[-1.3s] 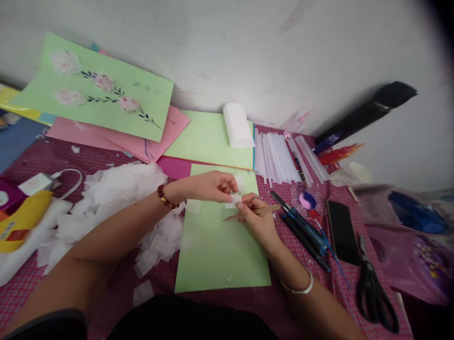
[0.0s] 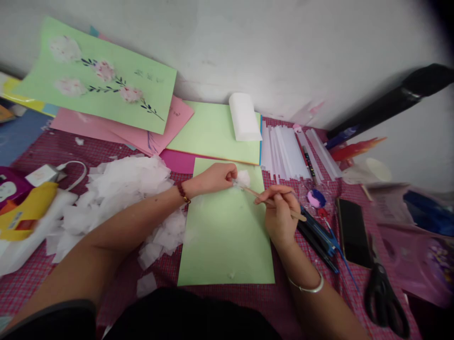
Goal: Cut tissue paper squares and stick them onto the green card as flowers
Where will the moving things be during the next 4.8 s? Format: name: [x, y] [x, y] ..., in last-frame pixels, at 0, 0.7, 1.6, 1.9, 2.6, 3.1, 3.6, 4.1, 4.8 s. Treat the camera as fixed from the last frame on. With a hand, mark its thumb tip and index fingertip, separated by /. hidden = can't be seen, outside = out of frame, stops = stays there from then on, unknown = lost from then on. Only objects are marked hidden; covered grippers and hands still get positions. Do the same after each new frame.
thin wooden stick: [275, 203] [257, 201] [263, 206] [261, 206] [269, 206] [275, 205] [263, 196] [266, 193] [263, 202]
white tissue paper square: hidden hidden hidden [200, 198] [235, 192] [234, 183] [222, 174] [237, 187] [238, 181]
left hand: [228, 182]/[234, 180] [233, 176]/[235, 176] [211, 188]/[221, 191] [193, 197]/[202, 204] [228, 194]/[246, 176] [225, 182]/[226, 182] [217, 175]/[218, 174] [231, 186]/[229, 188] [233, 182]/[231, 185]
right hand: [275, 193]/[271, 189] [252, 201]/[242, 197] [259, 194]/[255, 194] [256, 194]/[251, 195] [260, 194]/[255, 190] [262, 193]/[261, 197] [258, 187]/[254, 189] [264, 182]/[261, 184] [260, 190]/[252, 192]

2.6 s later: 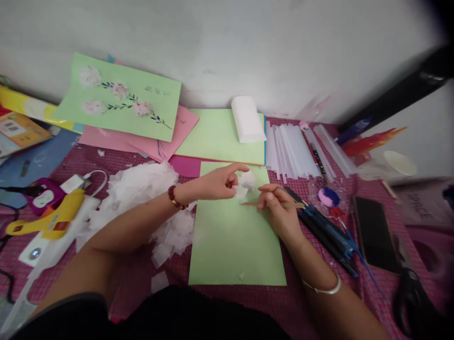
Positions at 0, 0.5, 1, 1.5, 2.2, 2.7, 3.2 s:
thin wooden stick: [275, 205] [281, 204] [268, 195] [272, 192] [268, 201] [262, 204] [268, 208]
white tissue paper square: [240, 192] [238, 183] [227, 175] [242, 187] [244, 182] hidden hidden
left hand: [233, 195]/[250, 176] [229, 182]/[230, 182] [222, 176]/[223, 175] [236, 186]/[235, 189] [238, 183]/[237, 186] [235, 174]/[237, 175] [208, 108]/[220, 129]
right hand: [265, 193]/[260, 190] [267, 192]/[266, 196] [263, 187]/[259, 188] [269, 181]/[266, 184] [264, 190]/[257, 192] [256, 202]/[249, 201] [258, 197]/[255, 198]

